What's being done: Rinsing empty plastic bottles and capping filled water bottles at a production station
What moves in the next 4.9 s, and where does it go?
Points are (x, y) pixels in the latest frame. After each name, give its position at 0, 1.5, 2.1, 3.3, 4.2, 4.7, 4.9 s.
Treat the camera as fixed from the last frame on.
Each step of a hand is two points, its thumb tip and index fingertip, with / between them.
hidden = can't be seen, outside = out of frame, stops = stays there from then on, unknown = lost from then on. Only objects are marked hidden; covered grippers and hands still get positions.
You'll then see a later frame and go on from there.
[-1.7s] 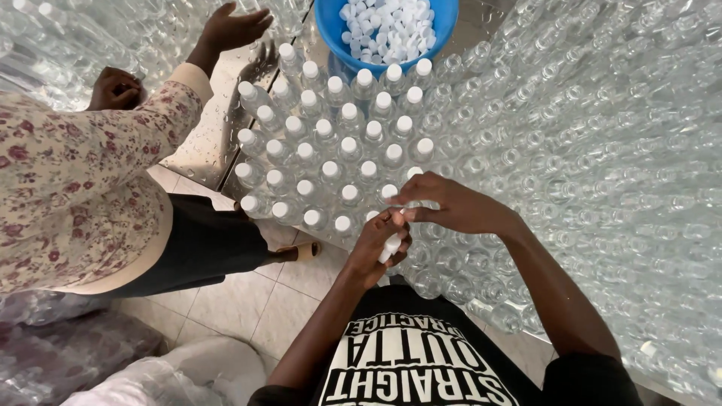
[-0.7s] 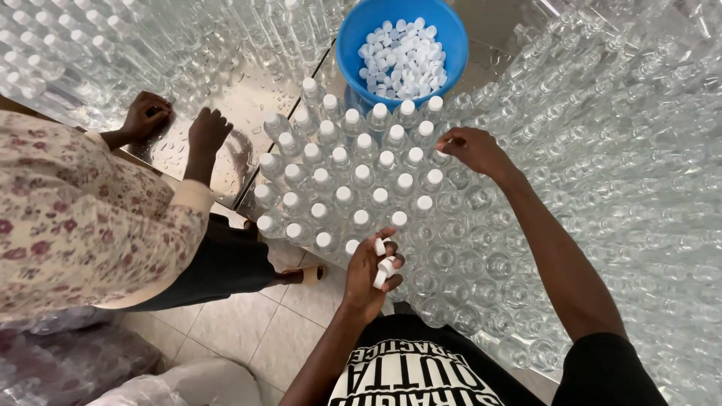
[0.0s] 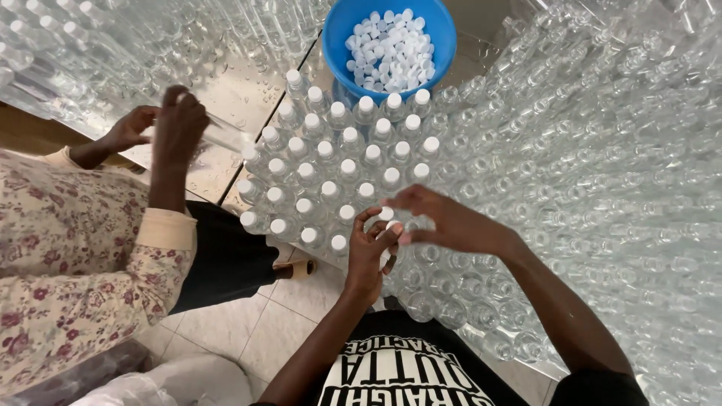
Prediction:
handful of white bottle caps: (390, 242) (383, 241) (404, 226) (355, 266) (341, 282) hidden hidden
white bottle cap: (394, 228) (439, 118) stops
white bottle cap: hidden hidden (401, 216) (449, 90) stops
left hand: (397, 227)/(380, 211) (385, 220)/(386, 215) (384, 201)/(415, 197) (350, 260)/(355, 259) (343, 287)/(348, 268) (353, 278)/(364, 257) (364, 281)/(371, 254)
right hand: (398, 245)/(384, 208) (434, 114)/(434, 114) (407, 214)/(404, 204) unknown

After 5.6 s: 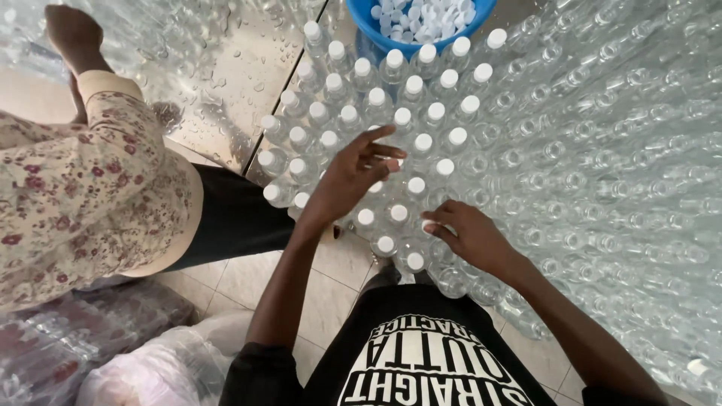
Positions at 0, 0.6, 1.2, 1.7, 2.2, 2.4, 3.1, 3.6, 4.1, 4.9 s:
handful of white bottle caps: hidden hidden hidden outside (380, 30) (374, 119) (374, 198) (372, 212) (400, 228) (414, 226)
white bottle cap: hidden hidden hidden hidden hidden hidden (434, 189) (447, 199) stops
left hand: (393, 166)/(394, 124) (428, 40)/(441, 2) (422, 47)/(443, 26) outside (378, 14)/(379, 6) (372, 96)/(378, 88) (374, 186)/(383, 172) (372, 202)/(382, 189) (402, 215)/(412, 204) (416, 206)/(429, 200)
right hand: (427, 229)/(424, 217) (423, 226)/(419, 224) (419, 223)/(416, 224) (421, 221)/(417, 219) (445, 190)/(447, 174) (437, 139)/(433, 120) (432, 191)/(435, 176) (443, 202)/(445, 192) (445, 201)/(443, 187) (482, 179)/(491, 148)

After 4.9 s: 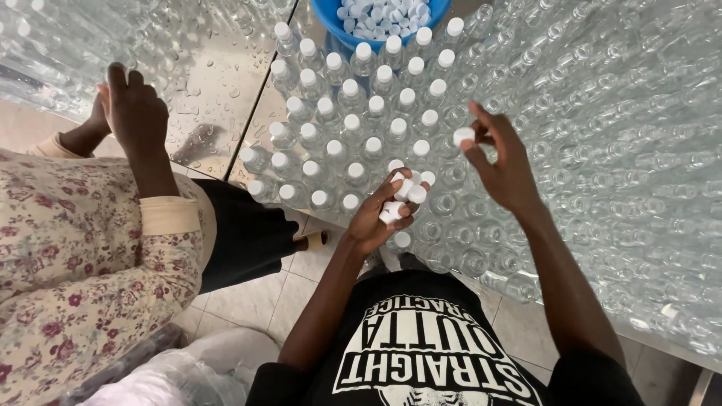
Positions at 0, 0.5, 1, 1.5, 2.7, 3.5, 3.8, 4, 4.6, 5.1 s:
handful of white bottle caps: (402, 197) (392, 194) (404, 193) (402, 188) (408, 184) (406, 189) (404, 189) (406, 185) (415, 169) (414, 160)
white bottle cap: hidden hidden hidden (424, 177) (459, 106) stops
left hand: (401, 178)/(413, 171) (390, 180)/(399, 171) (403, 177)/(414, 171) (403, 168)/(409, 166) (397, 159)/(419, 166) (404, 168)/(418, 172) (405, 171)/(419, 170) (409, 168)/(423, 166) (421, 142)/(429, 142) (412, 128)/(422, 133)
right hand: (460, 145)/(465, 116) (452, 144)/(455, 132) (449, 137)/(450, 136) (420, 188)/(427, 160) (453, 105)/(453, 101) (469, 89)/(473, 72) (463, 78)/(464, 73) (463, 76)/(461, 75) (432, 165)/(429, 150) (437, 147)/(434, 120)

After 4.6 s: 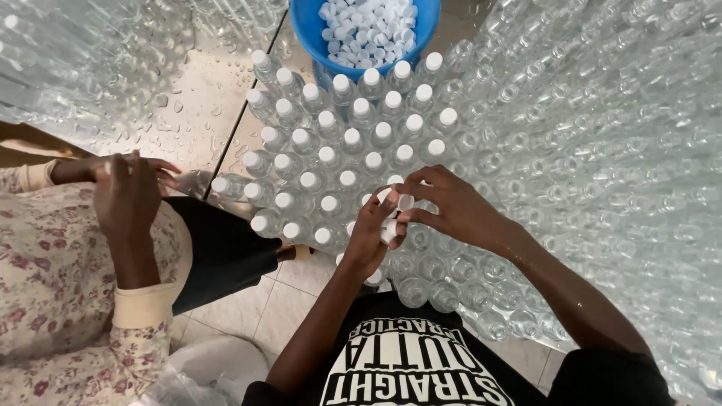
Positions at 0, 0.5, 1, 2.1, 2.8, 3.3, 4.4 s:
handful of white bottle caps: (388, 215) (387, 207) (370, 222) (394, 215) (337, 253) (367, 248) (340, 279)
white bottle cap: (405, 203) (406, 188) (455, 80) stops
white bottle cap: hidden hidden hidden (398, 169) (463, 53) hidden hidden
left hand: (394, 190)/(403, 188) (385, 177)/(396, 179) (362, 196)/(388, 188) (395, 186)/(406, 182) (320, 228)/(347, 226) (358, 230)/(378, 229) (334, 275)/(342, 260)
right hand: (403, 215)/(403, 197) (410, 195)/(408, 168) (447, 88)/(449, 81) (399, 184)/(397, 164) (454, 49)/(456, 47) unknown

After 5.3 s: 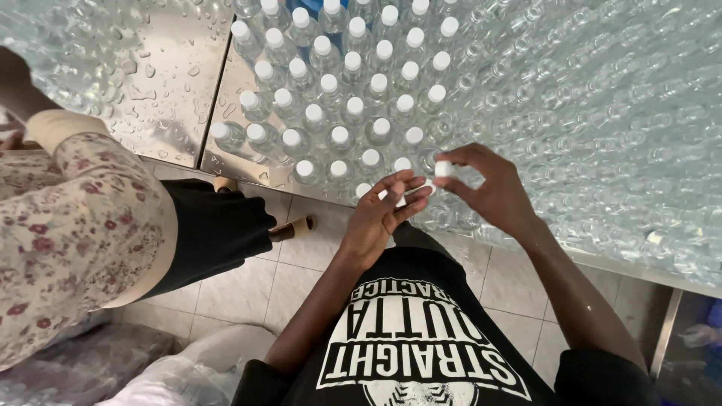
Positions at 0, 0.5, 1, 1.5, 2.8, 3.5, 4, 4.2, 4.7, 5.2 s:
handful of white bottle caps: (393, 198) (370, 183) hidden hidden hidden hidden hidden hidden hidden hidden
white bottle cap: (443, 169) (437, 155) stops
white bottle cap: hidden hidden (418, 159) (449, 120) (446, 126) stops
left hand: (398, 185)/(410, 172) (374, 175)/(381, 158) (417, 160)/(418, 136) (414, 144)/(423, 140) (457, 103)/(430, 94) outside (352, 3)/outside (347, 5)/outside outside outside
right hand: (431, 188)/(436, 161) (432, 157)/(429, 153) (443, 153)/(441, 134) (440, 127)/(443, 112) (462, 100)/(460, 73) (464, 73)/(462, 79) (504, 116)/(510, 85) (536, 135)/(543, 111) (540, 169)/(546, 141) (545, 146)/(542, 121)

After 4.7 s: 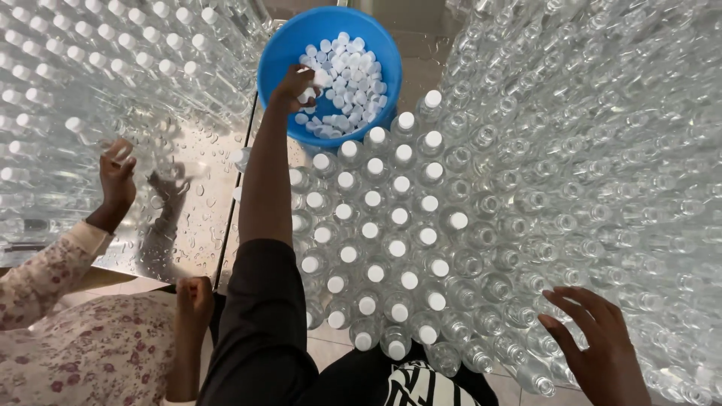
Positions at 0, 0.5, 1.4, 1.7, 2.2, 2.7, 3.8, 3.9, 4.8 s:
handful of white bottle caps: (311, 86) (303, 76) (420, 290) (403, 312) (362, 376) (365, 383) (397, 367) (406, 360) (422, 334)
white bottle cap: hidden hidden (440, 285) (469, 264) (486, 315) (451, 378) (465, 195) stops
left hand: (316, 73)/(310, 67) (297, 56)/(298, 56) (419, 281)/(417, 264) (399, 300)/(393, 283) (362, 363)/(354, 347) (365, 373)/(358, 356) (399, 356)/(390, 339) (409, 348)/(398, 330) (427, 323)/(412, 309)
right hand: (545, 325)/(548, 295) (545, 315)/(539, 285) (440, 305)/(426, 284) (462, 262)/(451, 241) (479, 320)/(476, 300) (452, 390)/(449, 370) (457, 195)/(453, 185) (458, 196)/(452, 186) (463, 198)/(465, 170)

